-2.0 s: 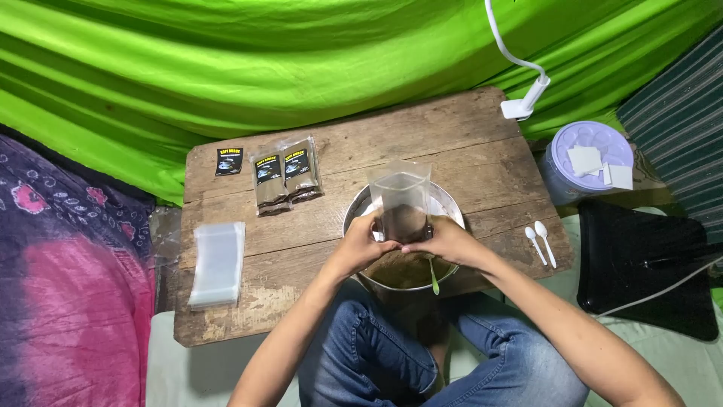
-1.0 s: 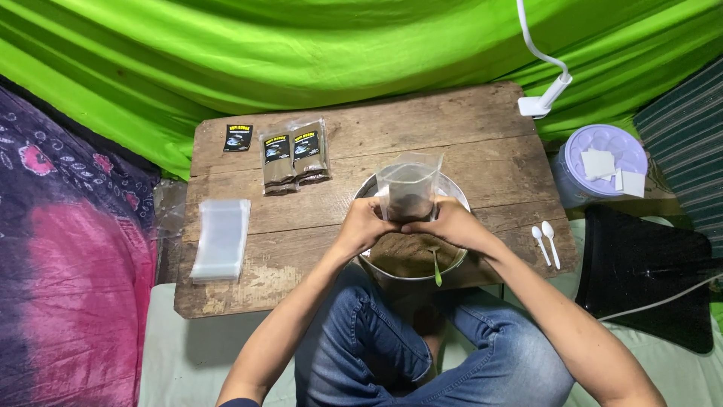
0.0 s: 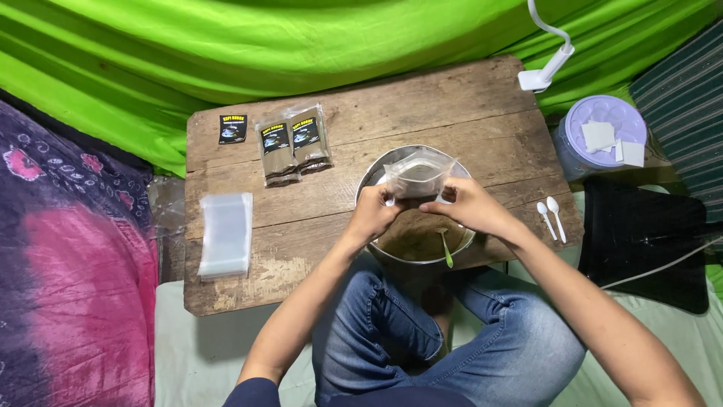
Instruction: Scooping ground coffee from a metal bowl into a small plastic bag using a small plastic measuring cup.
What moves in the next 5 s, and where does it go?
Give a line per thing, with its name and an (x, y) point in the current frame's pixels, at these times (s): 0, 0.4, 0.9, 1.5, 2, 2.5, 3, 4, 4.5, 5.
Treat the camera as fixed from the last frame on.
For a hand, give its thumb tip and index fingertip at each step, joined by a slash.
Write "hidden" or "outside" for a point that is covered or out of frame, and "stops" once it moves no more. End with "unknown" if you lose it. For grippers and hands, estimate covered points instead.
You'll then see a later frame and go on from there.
clear plastic bag with ground coffee: (416, 184) (418, 180) (411, 183) (409, 186) (410, 183) (416, 184) (414, 178) (423, 198) (422, 176) (416, 180)
left hand: (413, 204)/(410, 201) (409, 210)/(409, 210) (417, 201)/(419, 201) (422, 210)/(416, 190) (418, 204)/(411, 167) (415, 206)/(415, 181) (413, 195)/(410, 191) (409, 212)/(411, 174) (415, 204)/(404, 166) (409, 209)/(411, 194)
right hand: (419, 210)/(436, 206) (420, 208)/(427, 205) (428, 205)/(421, 199) (425, 211)/(421, 198) (433, 200)/(423, 196) (430, 204)/(427, 190) (428, 208)/(436, 203) (433, 200)/(422, 192) (428, 212)/(426, 198) (425, 208)/(418, 196)

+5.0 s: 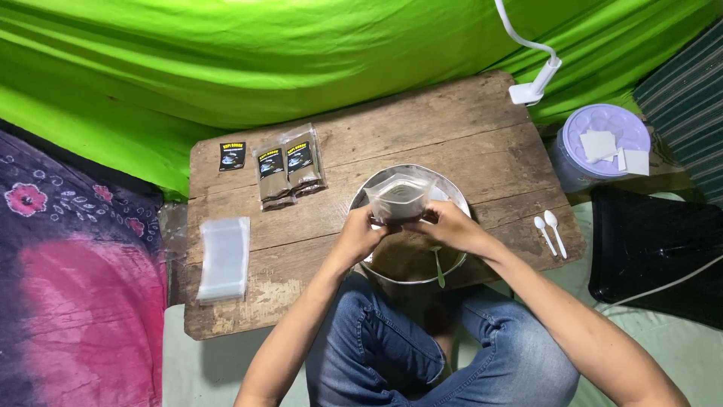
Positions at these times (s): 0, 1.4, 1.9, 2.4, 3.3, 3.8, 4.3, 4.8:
clear plastic bag with ground coffee: (399, 200) (405, 196) (397, 210) (408, 226) (399, 203) (399, 214) (401, 214) (397, 205)
left hand: (394, 229)/(395, 214) (406, 235)/(397, 226) (408, 226)/(401, 223) (401, 224)/(398, 204) (400, 223)/(404, 215) (396, 226)/(397, 229) (395, 226)/(402, 222) (406, 230)/(406, 216)
right hand: (407, 229)/(400, 217) (409, 233)/(414, 221) (421, 225)/(410, 221) (411, 214)/(394, 202) (405, 230)/(401, 213) (407, 234)/(403, 199) (406, 232)/(400, 198) (410, 223)/(406, 215)

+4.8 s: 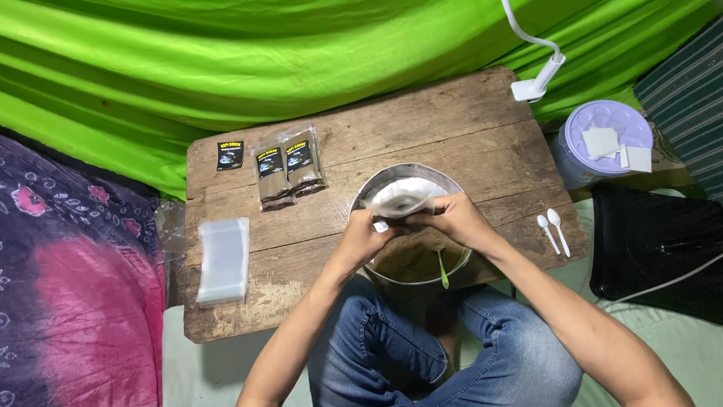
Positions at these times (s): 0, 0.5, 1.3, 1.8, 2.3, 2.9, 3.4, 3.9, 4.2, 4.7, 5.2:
left hand: (408, 229)/(407, 215) (415, 234)/(398, 208) (388, 226)/(389, 184) (402, 222)/(397, 188) (399, 220)/(395, 205) (401, 220)/(398, 210) (405, 230)/(395, 201) (400, 218)/(395, 210) (398, 212)/(399, 207) (393, 211)/(396, 202) (389, 202)/(389, 194)
right hand: (412, 222)/(407, 214) (408, 226)/(408, 222) (413, 232)/(413, 222) (413, 226)/(408, 217) (416, 225)/(412, 213) (410, 226)/(413, 219) (416, 222)/(409, 215) (416, 210)/(411, 205) (412, 212)/(407, 206) (417, 208)/(413, 203) (429, 199)/(422, 191)

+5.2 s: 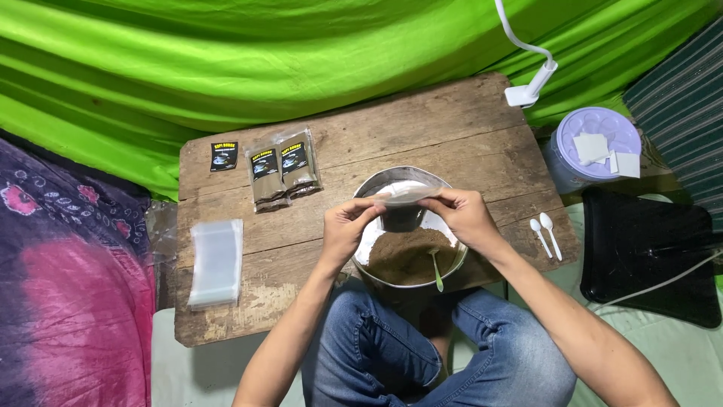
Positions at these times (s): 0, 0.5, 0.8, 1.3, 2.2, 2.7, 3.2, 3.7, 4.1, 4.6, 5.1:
clear plastic bag with ground coffee: (401, 207) (398, 208) (397, 203) (395, 203) (401, 227) (388, 215) (398, 211) (410, 226) (395, 200) (399, 203) (400, 197)
left hand: (385, 206)/(385, 197) (383, 203)/(383, 197) (377, 195)/(378, 190) (398, 230)/(388, 218) (399, 228)/(399, 214) (391, 222)/(399, 217) (395, 234)/(398, 202) (397, 229)/(394, 206) (400, 225)/(392, 209) (398, 223)/(395, 216) (402, 230)/(397, 214)
right hand: (424, 203)/(418, 194) (417, 215)/(410, 202) (405, 233)/(403, 205) (404, 234)/(399, 220) (408, 234)/(397, 191) (403, 239)/(401, 185) (412, 224)/(403, 215) (408, 229)/(396, 207) (408, 220)/(397, 214) (404, 232)/(406, 208) (414, 226)/(407, 219)

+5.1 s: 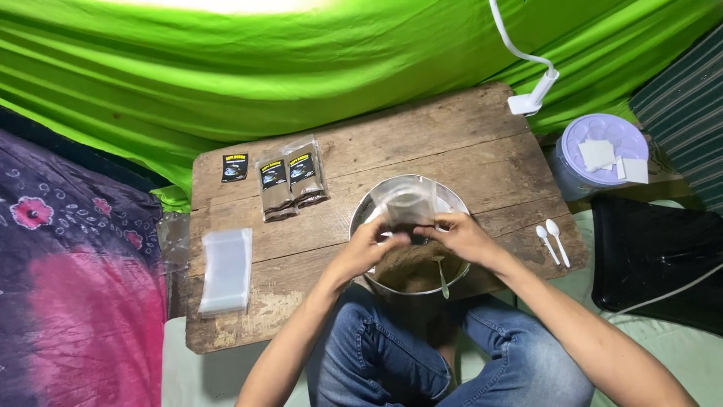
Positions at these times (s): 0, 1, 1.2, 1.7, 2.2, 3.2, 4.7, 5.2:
clear plastic bag with ground coffee: (408, 208) (403, 228) (408, 213) (407, 213) (409, 209) (412, 199) (406, 194) (407, 221)
left hand: (409, 240)/(405, 225) (402, 243)/(411, 208) (405, 238)/(403, 221) (408, 241)/(398, 219) (408, 235)/(403, 207) (399, 226)/(397, 212) (387, 213)/(387, 207) (399, 237)/(393, 221)
right hand: (421, 236)/(414, 229) (419, 244)/(411, 236) (417, 244)/(411, 212) (413, 247)/(409, 220) (422, 230)/(416, 220) (438, 209)/(435, 199) (420, 239)/(425, 190) (425, 244)/(416, 232)

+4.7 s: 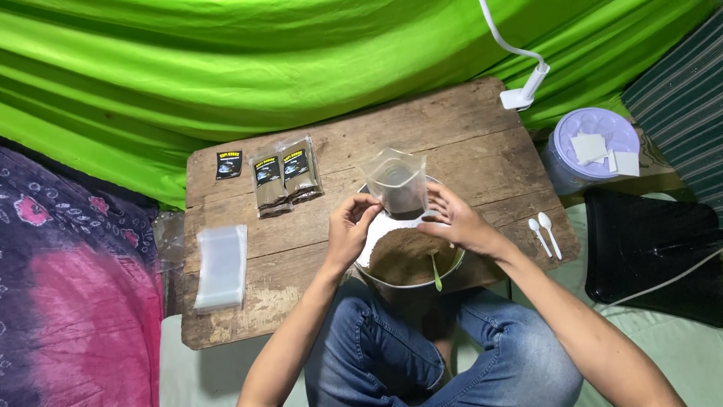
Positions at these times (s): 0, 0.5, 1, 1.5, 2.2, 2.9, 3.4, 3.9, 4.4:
clear plastic bag with ground coffee: (399, 187) (401, 213) (412, 219) (413, 225) (415, 222) (407, 234) (401, 214) (393, 215) (392, 214)
left hand: (381, 206)/(380, 200) (393, 229)/(386, 214) (404, 234)/(397, 218) (403, 236)/(398, 219) (399, 235)/(401, 218) (399, 232)/(407, 217) (391, 229)/(402, 225) (409, 234)/(401, 209) (412, 236)/(396, 197)
right hand: (413, 231)/(418, 183) (419, 235)/(410, 225) (408, 235)/(402, 227) (414, 231)/(396, 212) (412, 232)/(407, 220) (409, 236)/(400, 198) (410, 233)/(405, 193) (418, 228)/(412, 222) (422, 221)/(419, 214)

